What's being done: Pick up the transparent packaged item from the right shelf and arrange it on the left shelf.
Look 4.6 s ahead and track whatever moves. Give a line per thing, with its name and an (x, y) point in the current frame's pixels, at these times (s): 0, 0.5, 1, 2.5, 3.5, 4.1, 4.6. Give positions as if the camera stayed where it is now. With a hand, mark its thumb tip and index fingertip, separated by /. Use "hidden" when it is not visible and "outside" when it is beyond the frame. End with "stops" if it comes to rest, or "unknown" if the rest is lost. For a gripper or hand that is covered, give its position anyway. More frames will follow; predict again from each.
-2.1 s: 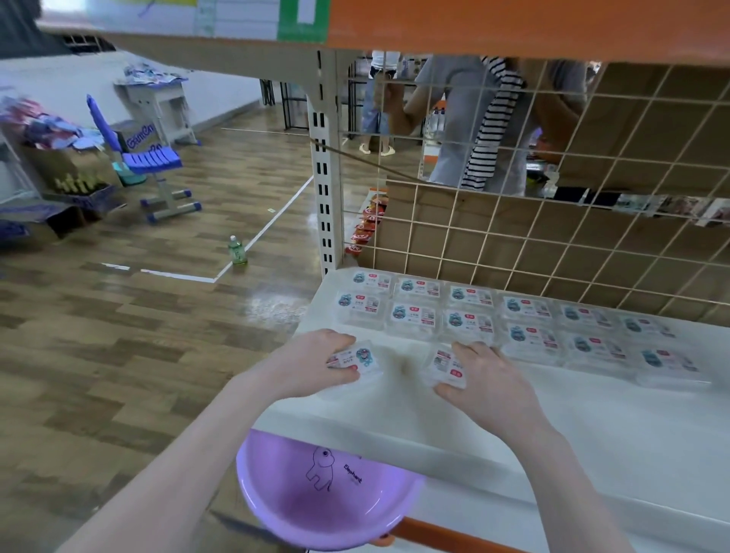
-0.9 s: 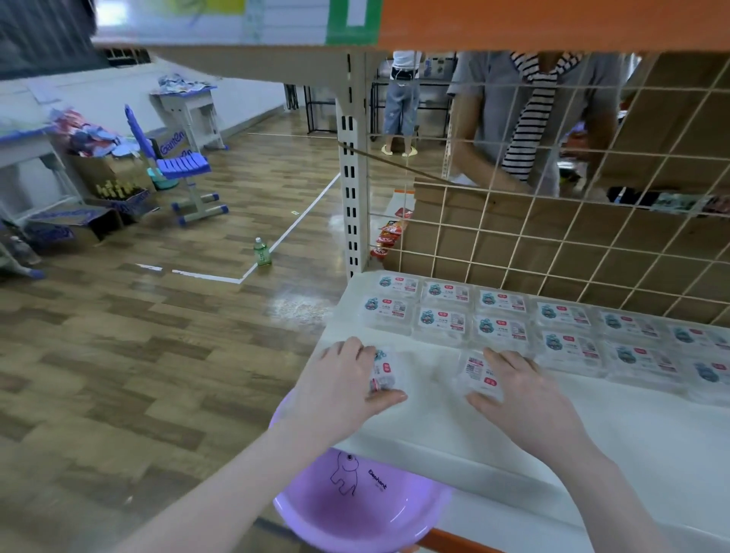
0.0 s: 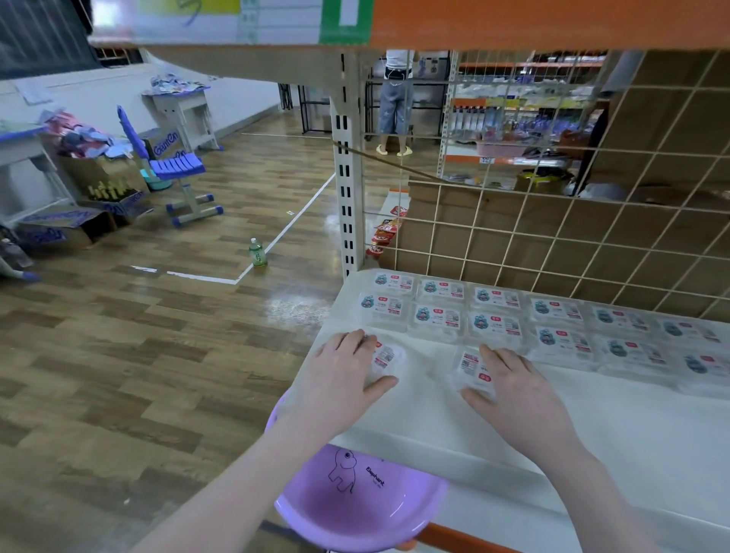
clear labeled floss pick box: (382, 359) (374, 337) stops
clear labeled floss pick box: (474, 371) (474, 373) (475, 378) (456, 396) (424, 351) (417, 345) (424, 351)
left hand: (398, 373)/(378, 327) (399, 350)/(365, 328) (392, 367)/(355, 336) (360, 403)/(335, 382) (364, 413)/(336, 384) (370, 388)/(346, 353) (419, 411)/(396, 363)
right hand: (459, 379)/(478, 333) (460, 381)/(480, 333) (462, 386)/(482, 337) (427, 403)/(464, 368) (420, 357)/(433, 340) (426, 365)/(444, 346) (556, 435)/(581, 413)

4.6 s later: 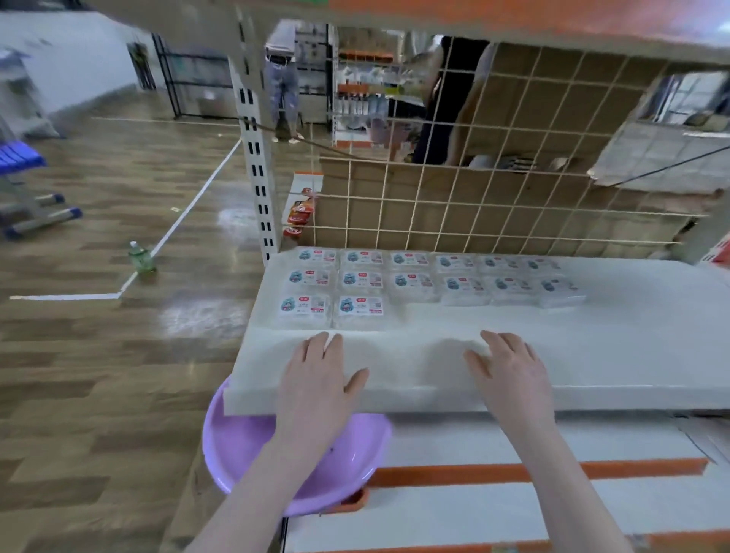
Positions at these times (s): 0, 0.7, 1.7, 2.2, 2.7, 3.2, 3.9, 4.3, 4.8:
left hand: (365, 361)/(336, 326) outside outside outside outside outside outside outside outside
right hand: (471, 354)/(484, 334) outside outside outside outside outside outside outside outside

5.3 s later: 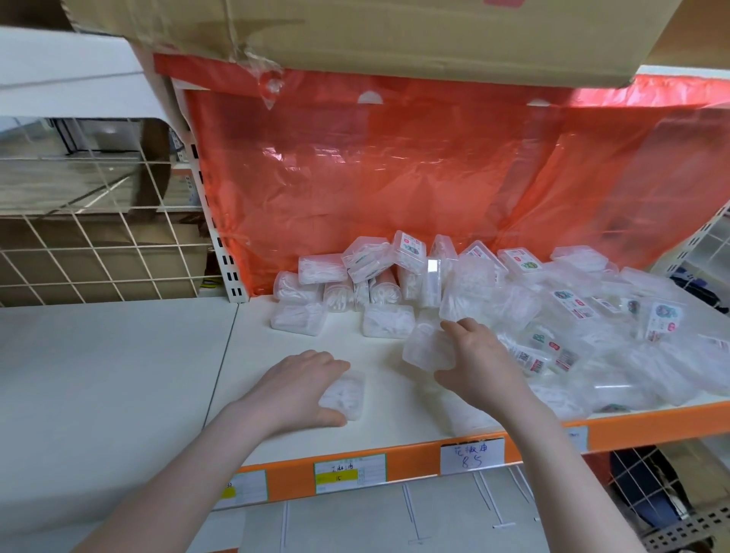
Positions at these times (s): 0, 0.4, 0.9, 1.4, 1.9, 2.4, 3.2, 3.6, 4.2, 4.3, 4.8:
clear labeled floss pick box: (340, 397) (311, 399) (134, 441) outside outside outside outside outside outside outside outside
clear labeled floss pick box: (430, 348) (411, 362) (249, 402) outside outside outside outside outside outside outside outside
left hand: (352, 410)/(355, 354) (330, 414)/(319, 362) (153, 465)/(135, 391) outside outside outside outside outside outside outside outside
right hand: (435, 366)/(440, 324) (428, 383)/(420, 335) (265, 425)/(253, 372) outside outside outside outside outside outside outside outside

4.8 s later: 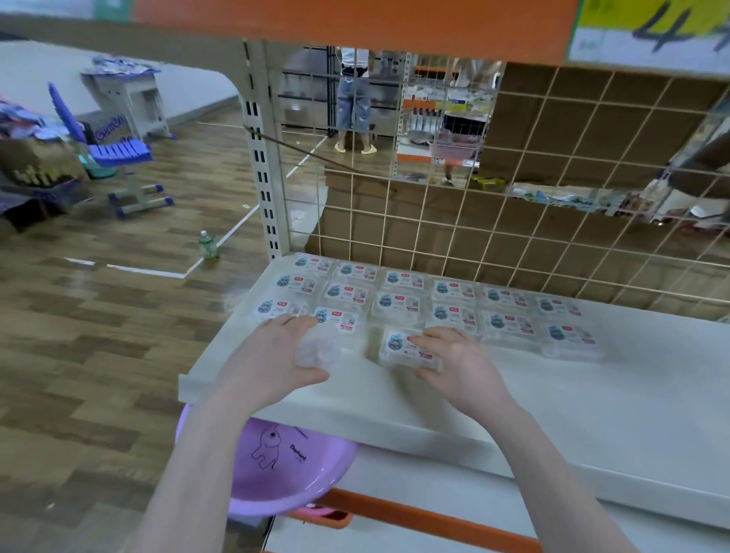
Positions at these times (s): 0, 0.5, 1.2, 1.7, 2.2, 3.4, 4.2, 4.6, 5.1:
clear labeled floss pick box: (318, 349) (319, 349) (366, 378) (472, 393) (478, 395) (485, 386) (484, 392) (492, 400) (498, 401)
clear labeled floss pick box: (409, 350) (391, 332) stops
left hand: (330, 368)/(320, 308) (331, 366)/(324, 306) (382, 393)/(386, 325) (488, 410)/(478, 346) (487, 421)/(481, 357) (500, 401)/(485, 350) (496, 426)/(500, 359) (521, 426)/(477, 369) (506, 422)/(511, 363)
right hand: (415, 364)/(409, 333) (408, 350)/(396, 324) (492, 402)/(496, 382) (579, 404)/(577, 389) (581, 400)/(576, 383) stops

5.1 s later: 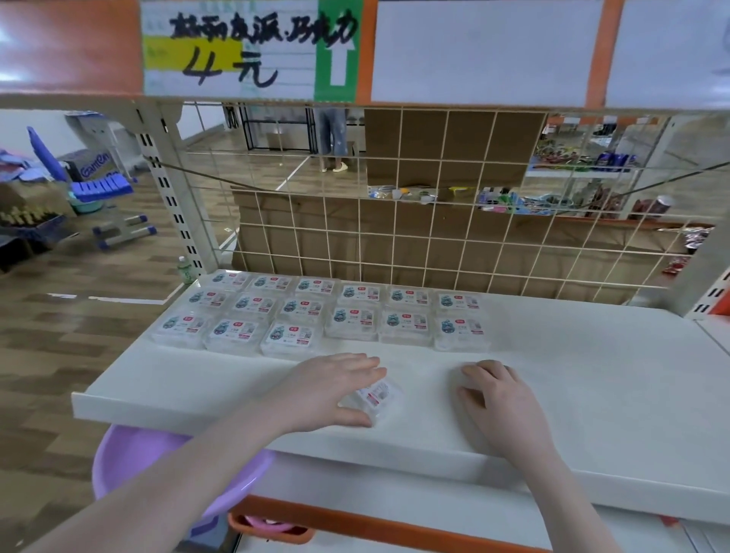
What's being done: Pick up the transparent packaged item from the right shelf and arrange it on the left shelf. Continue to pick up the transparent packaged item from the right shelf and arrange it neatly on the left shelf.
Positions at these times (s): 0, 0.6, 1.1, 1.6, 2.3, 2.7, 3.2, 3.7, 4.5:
clear labeled floss pick box: (374, 395) (354, 354) (351, 348) (340, 342) hidden hidden hidden hidden hidden
left hand: (377, 414)/(391, 358) (377, 365)/(353, 327) (369, 360)/(349, 324) (375, 360)/(370, 323) (622, 471)/(610, 401) outside outside outside outside
right hand: (464, 387)/(463, 371) (464, 390)/(465, 376) (466, 391)/(467, 381) (515, 431)/(519, 423) outside outside outside outside outside

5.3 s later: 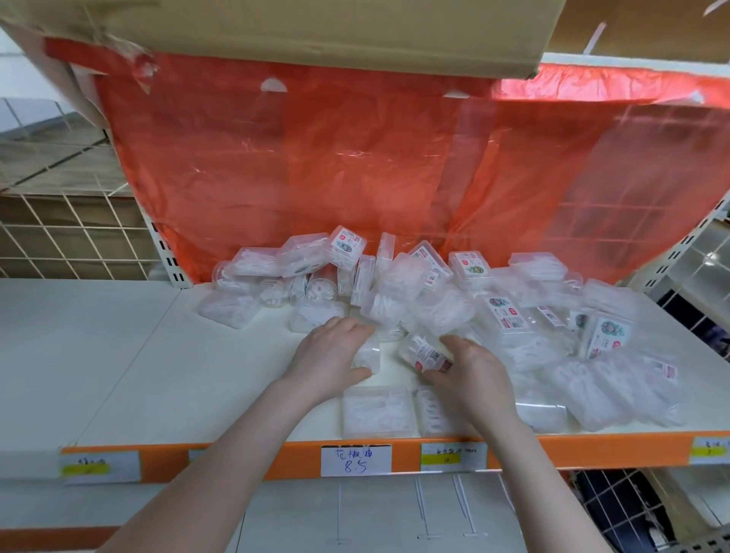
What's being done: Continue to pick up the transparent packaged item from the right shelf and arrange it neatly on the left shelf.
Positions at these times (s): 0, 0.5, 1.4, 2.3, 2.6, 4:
clear cylindrical container: (365, 355) (314, 351) (278, 353) (222, 371) (115, 385) outside
clear cylindrical container with label: (424, 355) (377, 358) (367, 345) (357, 345) (269, 351) outside
left hand: (373, 360)/(376, 317) (326, 357)/(318, 319) (292, 347)/(291, 301) (232, 372)/(222, 328) (116, 385)/(106, 336) outside
right hand: (425, 365)/(438, 338) (371, 369)/(383, 329) (358, 356)/(362, 305) (356, 344)/(344, 305) (269, 348)/(260, 305) (7, 289)/outside

